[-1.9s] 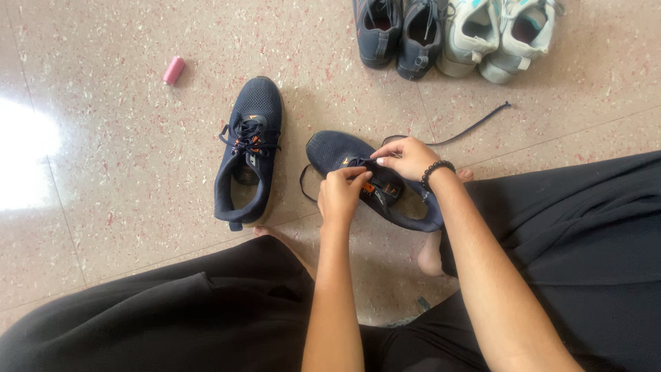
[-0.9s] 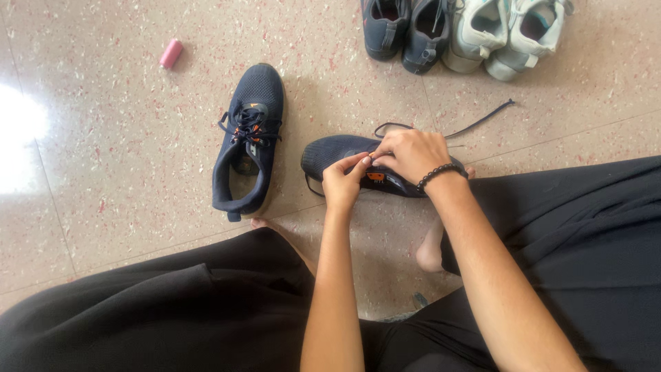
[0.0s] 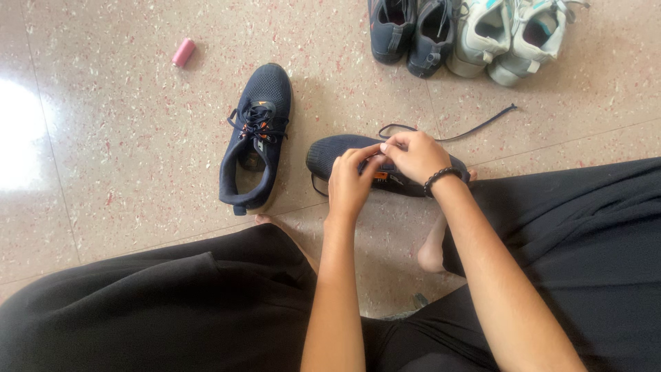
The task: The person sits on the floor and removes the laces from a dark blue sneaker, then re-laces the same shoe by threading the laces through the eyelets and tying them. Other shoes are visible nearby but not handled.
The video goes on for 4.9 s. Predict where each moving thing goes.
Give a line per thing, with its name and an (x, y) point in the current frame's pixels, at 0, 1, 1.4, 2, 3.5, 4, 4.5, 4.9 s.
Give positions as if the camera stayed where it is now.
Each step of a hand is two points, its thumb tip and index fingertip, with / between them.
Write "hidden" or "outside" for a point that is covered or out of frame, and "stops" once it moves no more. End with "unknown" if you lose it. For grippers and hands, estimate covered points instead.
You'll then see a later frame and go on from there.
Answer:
dark shoelace: (446, 139) (447, 139) (435, 139) (431, 136) (411, 123) stops
left hand: (380, 158)/(378, 146) (367, 163)/(365, 165) (370, 164)/(366, 163) (374, 161)/(370, 161) stops
right hand: (385, 148)/(388, 155) (388, 154)/(388, 150) (387, 155)/(389, 153) (386, 157)/(387, 158) (394, 163)/(394, 157) (385, 160)/(382, 157) stops

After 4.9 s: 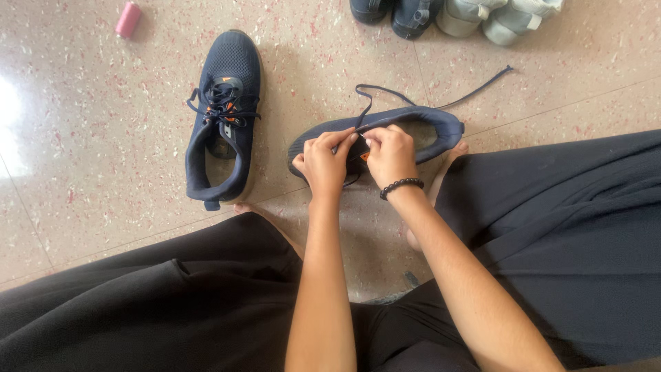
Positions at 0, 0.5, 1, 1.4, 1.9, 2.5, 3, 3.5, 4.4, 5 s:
dark shoelace: (393, 92) (392, 89) (389, 89) (389, 90) (391, 89) (384, 84) stops

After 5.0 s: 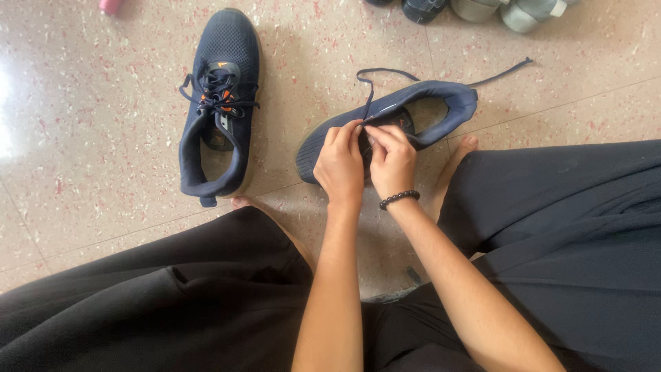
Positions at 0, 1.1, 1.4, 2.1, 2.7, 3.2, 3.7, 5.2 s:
dark blue sneaker: (383, 129) (384, 127) (385, 125) (382, 122) (376, 118) (377, 101) (383, 99) (376, 103)
dark shoelace: (390, 70) (391, 67) (384, 63) (374, 54) (366, 53) (347, 45) (345, 48) (331, 60)
left hand: (357, 127)/(358, 122) (360, 124)/(357, 122) (361, 125)/(357, 124) (365, 124)/(355, 123) (360, 135)/(353, 122) (351, 116)/(352, 106) (351, 128)/(357, 110) (343, 122)/(336, 112)
right hand: (376, 139)/(368, 126) (376, 137)/(370, 127) (378, 136)/(370, 127) (373, 136)/(388, 137) (370, 134)/(384, 135) (366, 118)/(375, 117) (361, 128)/(380, 122) (363, 123)/(363, 120)

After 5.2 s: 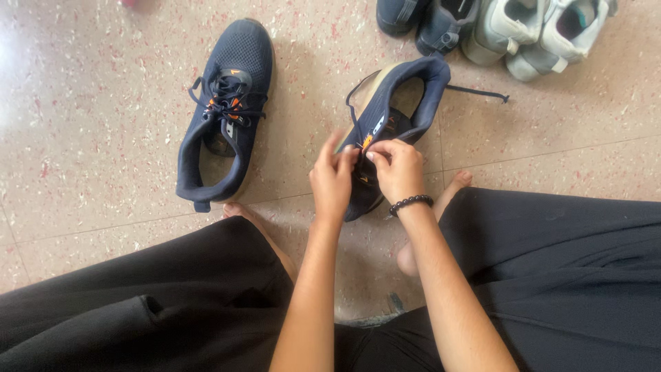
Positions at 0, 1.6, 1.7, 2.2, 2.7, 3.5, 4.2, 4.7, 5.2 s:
dark blue sneaker: (386, 134) (340, 173) (337, 174) (344, 166) (339, 178) (349, 177) (367, 188) (367, 188) (355, 182)
dark shoelace: (353, 93) (381, 280) (416, 217) (416, 217) (411, 167) (468, 166) (412, 144) (479, 167) (503, 159)
thin metal pin: hidden hidden hidden hidden (397, 149) hidden hidden hidden (445, 149)
left hand: (352, 149)/(345, 138) outside (308, 42)/(276, 29) (355, 192)/(317, 150) (348, 179)/(301, 160) (364, 148)/(359, 147) outside (348, 167)/(317, 132) (334, 165)/(331, 160)
right hand: (371, 152)/(371, 148) (376, 150)/(382, 162) (357, 155)/(367, 150) (359, 142)/(370, 156) (377, 147)/(378, 156) (557, 87)/(580, 81) (401, 92)/(397, 80) outside outside

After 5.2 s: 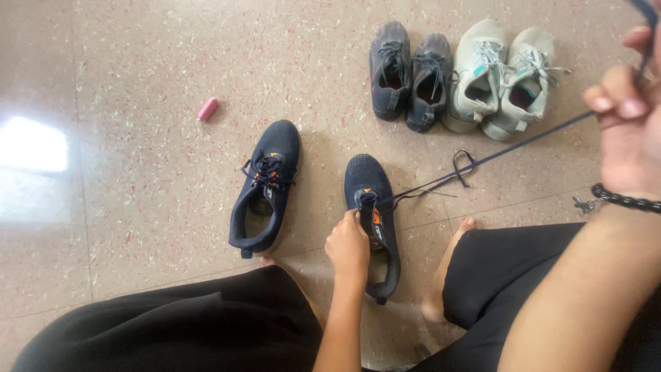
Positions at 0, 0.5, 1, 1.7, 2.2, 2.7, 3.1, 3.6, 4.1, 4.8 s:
dark blue sneaker: (373, 224) (374, 212) (374, 210) (379, 208) (378, 208) (370, 210) (369, 212) (370, 210) (372, 209) (368, 205)
dark shoelace: (449, 177) (442, 180) (427, 185) (418, 176) (436, 179) (408, 184) (403, 189) (408, 191) (405, 186) (364, 173)
thin metal pin: (444, 194) (444, 194) (444, 194) (444, 194) (444, 194) (426, 194) (400, 198) (357, 204) (356, 205) (359, 200)
left hand: (357, 215)/(355, 212) (352, 205)/(351, 200) (353, 205)/(352, 199) (355, 202)/(357, 198) (357, 205)/(356, 200) (346, 206)/(346, 201) (344, 207)/(343, 202) (346, 204)/(345, 200) (350, 206)/(350, 201) (359, 211)/(352, 210)

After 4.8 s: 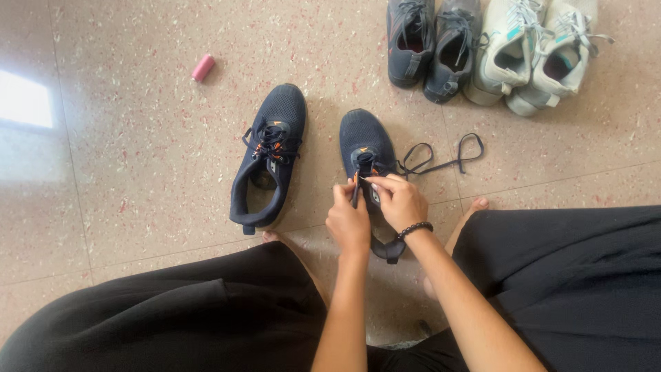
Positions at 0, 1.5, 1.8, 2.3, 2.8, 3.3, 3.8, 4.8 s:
thin metal pin: (364, 179) hidden hidden hidden hidden hidden hidden (377, 183)
left hand: (360, 190)/(352, 187) (357, 193)/(361, 168) (358, 191)/(366, 168) (364, 182)/(352, 169) (366, 192)/(361, 180) (366, 195)/(364, 188) (363, 196)/(361, 187) (343, 178)/(345, 183)

